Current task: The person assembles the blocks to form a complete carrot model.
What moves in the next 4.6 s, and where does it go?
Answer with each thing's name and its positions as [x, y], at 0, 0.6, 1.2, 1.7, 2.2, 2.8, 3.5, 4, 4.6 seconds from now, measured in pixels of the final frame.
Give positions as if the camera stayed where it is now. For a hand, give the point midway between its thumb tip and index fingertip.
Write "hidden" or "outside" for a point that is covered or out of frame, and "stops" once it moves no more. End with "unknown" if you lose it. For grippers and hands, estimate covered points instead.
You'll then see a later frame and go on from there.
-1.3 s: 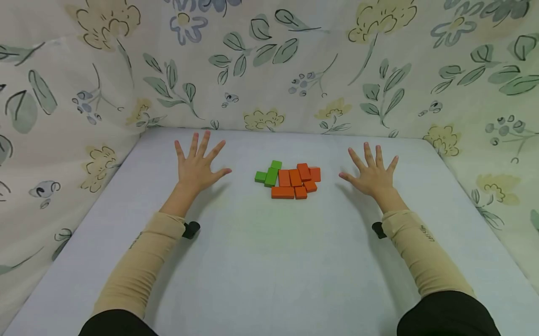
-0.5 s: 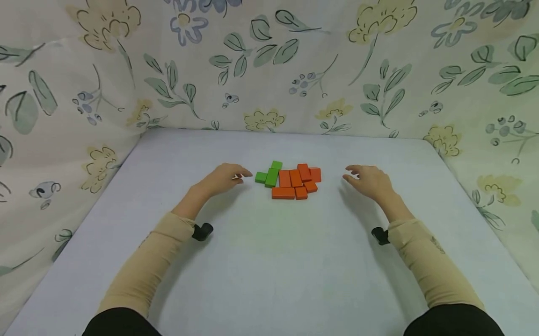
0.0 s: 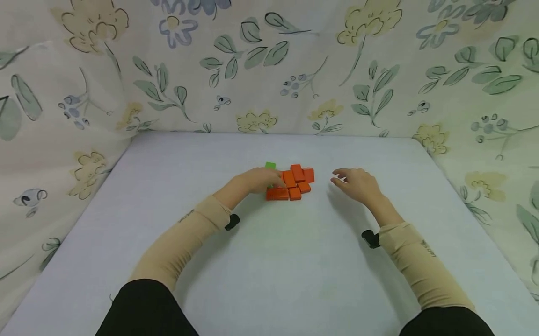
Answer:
orange rectangular block: [277, 194] [281, 197] [279, 202] [263, 207] stops
orange rectangular block: [280, 175] [280, 175] [280, 175] [280, 175] [280, 175] [277, 181] [280, 194] [278, 207] [274, 207]
left hand: [275, 189] [279, 197] [279, 202] [264, 207] [263, 208] [265, 207] stops
right hand: [333, 177] [325, 180] [305, 179] [287, 180] [279, 181] [277, 181] [282, 195] [279, 210] [274, 209]

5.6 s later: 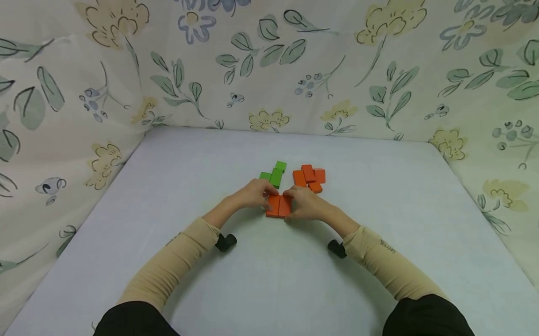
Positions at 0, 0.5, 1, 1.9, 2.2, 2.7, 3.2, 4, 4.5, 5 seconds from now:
orange rectangular block: [300, 178] [300, 178] [298, 180] [297, 176] [298, 182] [297, 203] [297, 211] [294, 205] stops
right hand: [284, 208] [294, 180] [298, 177] [296, 177] [298, 183] [298, 206] [299, 215] [295, 210] [295, 210] [299, 206]

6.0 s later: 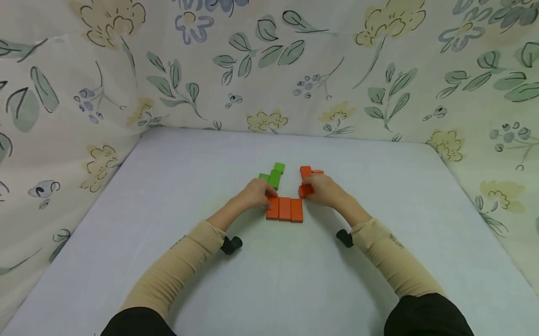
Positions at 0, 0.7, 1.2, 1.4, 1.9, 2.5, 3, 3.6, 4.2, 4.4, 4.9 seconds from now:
orange square block: [305, 191] [293, 207] [280, 223] [278, 228] [279, 229] [278, 225] stops
orange square block: [314, 187] [314, 187] [314, 187] [314, 187] [314, 187] [314, 187] [314, 187] [315, 188] [315, 192] [315, 194] [313, 199]
right hand: [304, 192] [294, 208] [280, 226] [278, 230] [278, 233] [281, 230] [281, 227] [318, 188] [318, 192] [317, 195] [315, 201]

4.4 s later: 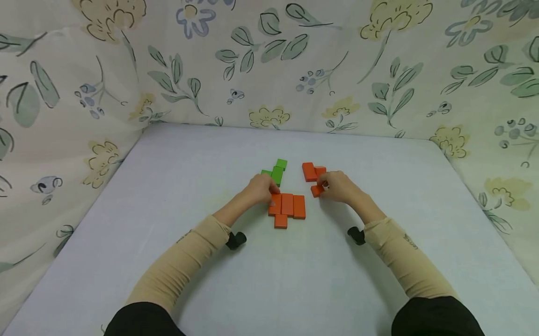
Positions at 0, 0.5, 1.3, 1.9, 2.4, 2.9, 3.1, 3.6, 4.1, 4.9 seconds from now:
orange square block: [318, 190] [316, 196] [301, 220] [296, 225] stops
right hand: [320, 192] [317, 198] [304, 223] [299, 229] [297, 227] [296, 226] [296, 226] [306, 195] [315, 180] [312, 179]

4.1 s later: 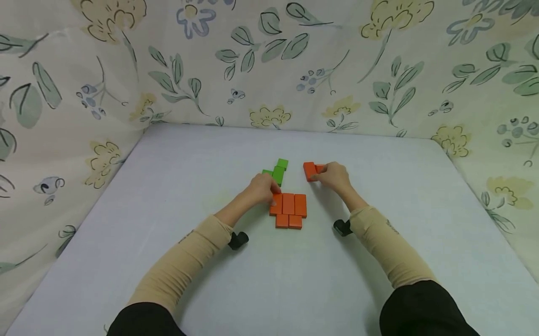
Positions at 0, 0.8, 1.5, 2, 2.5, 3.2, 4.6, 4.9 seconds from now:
orange rectangular block: [310, 171] [306, 174] [295, 216] [289, 237] stops
right hand: [316, 180] [313, 178] [303, 219] [297, 240] [295, 241] [295, 238] [318, 160] [317, 165]

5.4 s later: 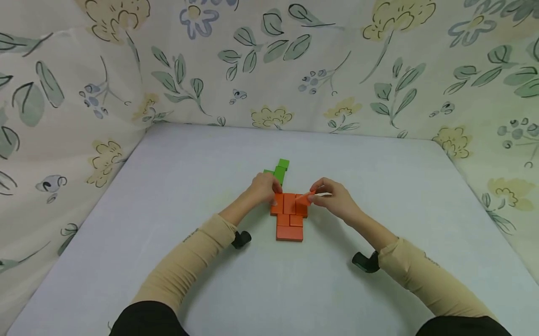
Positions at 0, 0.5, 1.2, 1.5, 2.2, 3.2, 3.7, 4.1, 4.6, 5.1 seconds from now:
orange triangular block: [305, 200] [297, 250] [294, 256] [292, 251] [288, 243] stops
green rectangular block: [280, 174] [280, 174] [280, 174] [280, 174] [280, 174] [279, 176] [282, 181] [288, 185] stops
right hand: [310, 195] [300, 246] [302, 255] [300, 251] [298, 243] [284, 169] [286, 176] [293, 184] stops

